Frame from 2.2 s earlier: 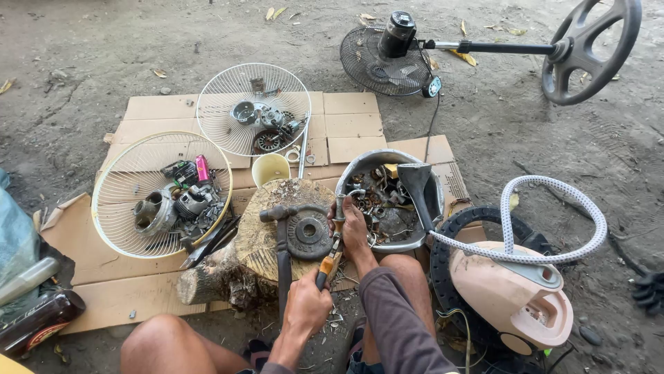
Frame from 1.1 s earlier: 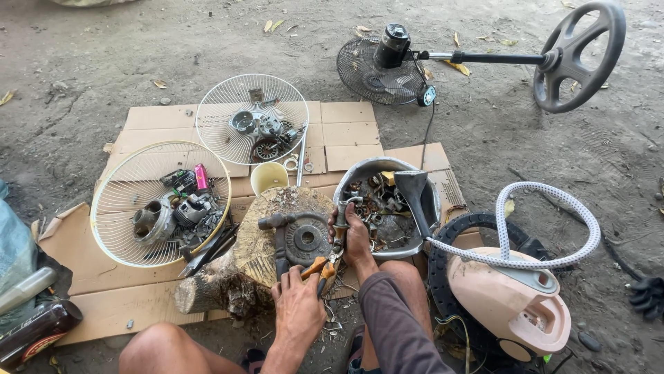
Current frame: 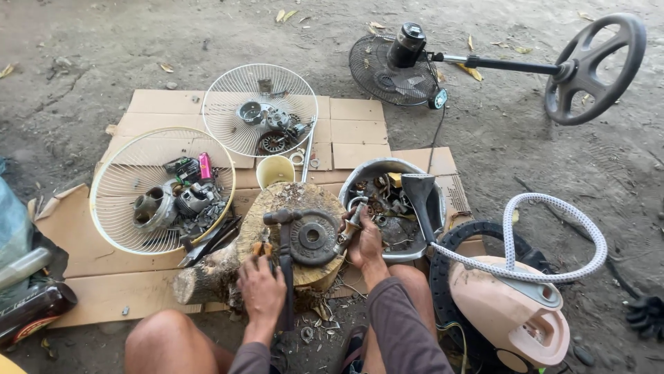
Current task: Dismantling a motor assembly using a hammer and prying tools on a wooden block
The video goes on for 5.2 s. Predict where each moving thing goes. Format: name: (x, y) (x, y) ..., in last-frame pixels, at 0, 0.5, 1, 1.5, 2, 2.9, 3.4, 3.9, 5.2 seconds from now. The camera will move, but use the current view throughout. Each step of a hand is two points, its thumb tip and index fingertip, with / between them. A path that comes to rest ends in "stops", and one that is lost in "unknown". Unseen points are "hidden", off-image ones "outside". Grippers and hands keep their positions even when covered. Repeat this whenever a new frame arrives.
orange-handled pliers: (261, 252) (259, 254) (272, 267) stops
ball-peen hammer: (285, 249) (285, 249) (285, 249) (289, 243) (289, 250) (306, 246) (330, 261) (331, 277) (307, 278)
metal faucet fitting: (351, 225) (343, 228) (350, 233) (350, 244) (347, 238) (345, 247) (342, 249) (345, 256) (346, 243)
left hand: (280, 268)/(266, 258) (291, 269)/(278, 256) (299, 284)/(289, 256) (298, 287)/(291, 255) (304, 293)/(285, 261) (308, 283)/(304, 277) (325, 291)/(320, 287) (323, 308)/(319, 303) (307, 311)/(305, 307)
right hand: (368, 207)/(354, 211) (346, 218)/(340, 218) (350, 234)/(353, 228) (359, 255)/(362, 259) (356, 249)/(360, 255) (349, 266)/(358, 264) (349, 268)/(352, 269) (352, 279)/(357, 279) (351, 254)/(352, 267)

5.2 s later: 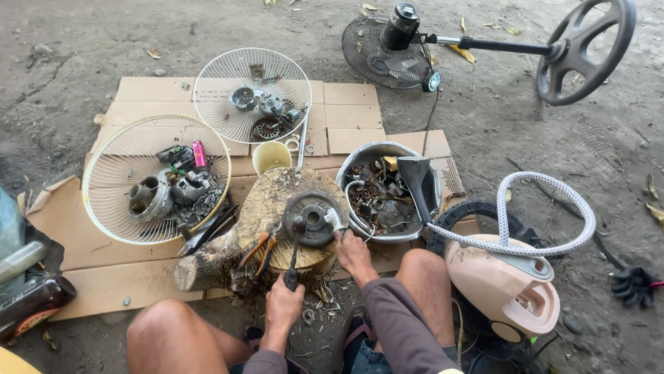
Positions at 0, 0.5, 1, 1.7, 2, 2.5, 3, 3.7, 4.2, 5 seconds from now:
ball-peen hammer: (295, 251) (307, 243) (314, 229) (301, 245) (298, 245) (297, 244) (326, 234) (299, 240) (293, 247) (319, 235)
left hand: (297, 287)/(296, 283) (309, 280)/(308, 280) (320, 270)/(315, 269) (297, 288)/(290, 278) (292, 290)/(292, 278) (295, 289)/(294, 276) (331, 269)/(325, 260) (298, 284)/(298, 284) (298, 288)/(293, 280) (324, 272)/(315, 269)
right hand: (340, 232)/(341, 244) (333, 239)/(342, 246) (338, 250)/(346, 250) (340, 249)/(342, 250) (341, 239)/(340, 250) (348, 241)/(347, 243) (341, 248)/(344, 250) (345, 229)/(337, 239) (335, 242)/(342, 243) (335, 243)/(349, 240)

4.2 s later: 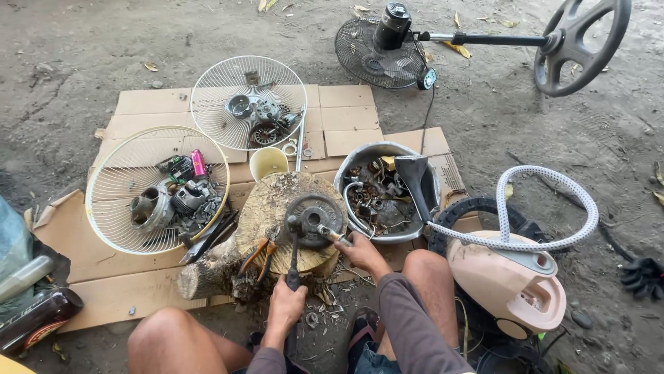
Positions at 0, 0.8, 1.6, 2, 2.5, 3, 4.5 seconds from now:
ball-peen hammer: (295, 250) (317, 238) (302, 255) (303, 254) (302, 255) (307, 255) (310, 238)
metal faucet fitting: (333, 235) hidden (335, 230) (339, 222) (356, 218) (362, 225) (331, 221)
left hand: (301, 291)/(296, 283) (323, 274)/(315, 272) (307, 289)/(301, 287) (308, 292)/(302, 291) (303, 293)/(299, 285) (305, 295)/(304, 289) (307, 270)/(285, 260)
right hand: (337, 243)/(344, 244) (337, 244)/(350, 241) (341, 231)/(351, 226) (343, 227)/(350, 220) (360, 213)/(365, 215) (358, 206)/(361, 206) (327, 207)/(332, 207)

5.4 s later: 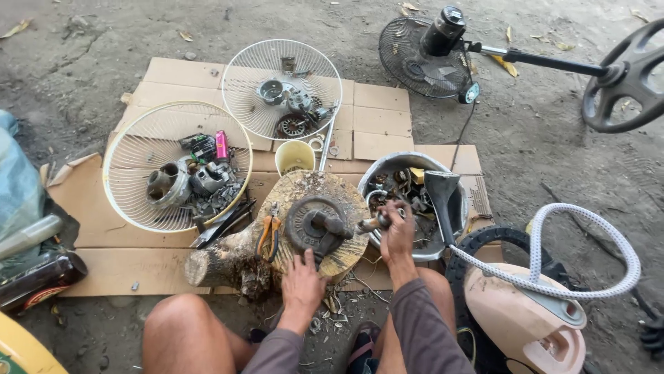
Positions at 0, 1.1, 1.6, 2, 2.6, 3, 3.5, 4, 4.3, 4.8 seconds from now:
ball-peen hammer: (326, 242) (306, 255) (306, 255) (342, 242) (317, 255) (323, 245) (313, 250) (296, 308) (314, 251) (329, 314)
metal faucet fitting: (378, 220) (348, 231) (340, 239) (350, 244) (341, 248) (340, 241) (338, 239) stops
left hand: (319, 269)/(308, 252) (305, 283)/(304, 287) (308, 280)/(306, 286) (337, 280)/(332, 269) (313, 275)/(311, 273) (324, 272)/(321, 272) (308, 284)/(306, 282) (333, 280)/(332, 281) (310, 279)/(308, 279) (343, 331)/(336, 310)
right hand: (392, 202)/(395, 204) (344, 240)/(346, 220) (334, 257)/(343, 228) (338, 259)/(337, 241) (336, 257)/(340, 234) (335, 256)/(340, 233) (334, 258)/(336, 237) (339, 245)/(339, 241) (333, 252)/(334, 228) (335, 252)/(337, 231)

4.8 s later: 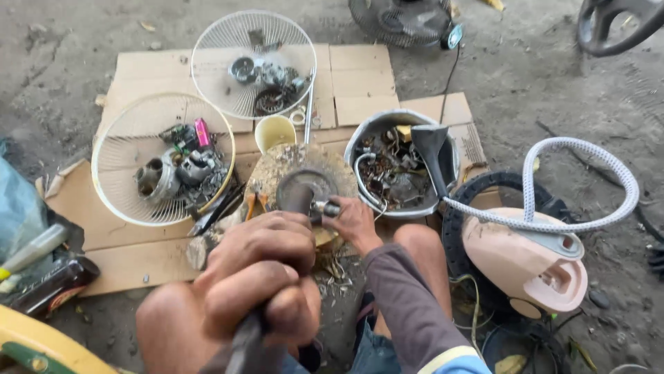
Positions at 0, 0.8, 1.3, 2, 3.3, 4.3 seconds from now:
ball-peen hammer: (272, 270) (261, 312) (264, 283) (226, 297) (306, 216) (288, 240)
left hand: (285, 284)/(287, 268) (306, 251)/(312, 251) (289, 269)/(293, 247) (309, 256)/(319, 264) (308, 245)/(299, 236) (293, 268)/(285, 262)

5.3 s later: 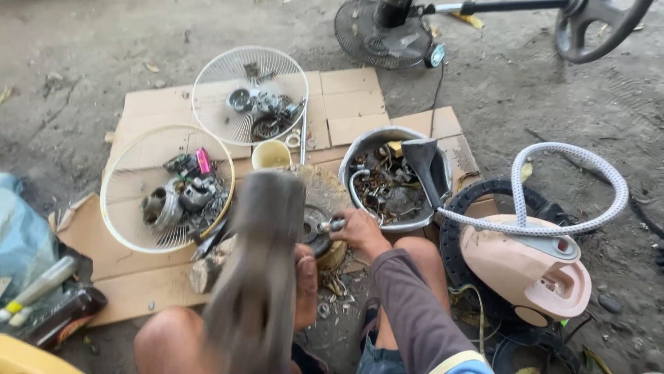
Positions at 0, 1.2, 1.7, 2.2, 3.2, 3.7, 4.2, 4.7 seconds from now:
ball-peen hammer: (259, 270) (310, 250) (302, 240) (315, 266) (280, 320) (317, 243) (312, 241) (320, 242)
metal faucet fitting: (332, 224) (332, 231) (332, 229) (337, 238) (331, 232) (337, 222) stops
left hand: (290, 254)/(279, 247) (314, 276)/(315, 278) (287, 269)/(295, 263) (315, 285)/(313, 287) (316, 281)/(309, 275) (316, 270)/(315, 267) (325, 258)/(318, 258) (322, 266)/(323, 267)
right hand: (330, 238)/(331, 218) (336, 241)/(336, 224) (339, 243)/(341, 231) (340, 242)/(343, 228) (340, 245)/(342, 231) (343, 235)/(339, 224) (334, 228)/(341, 229) (344, 236)/(344, 222)

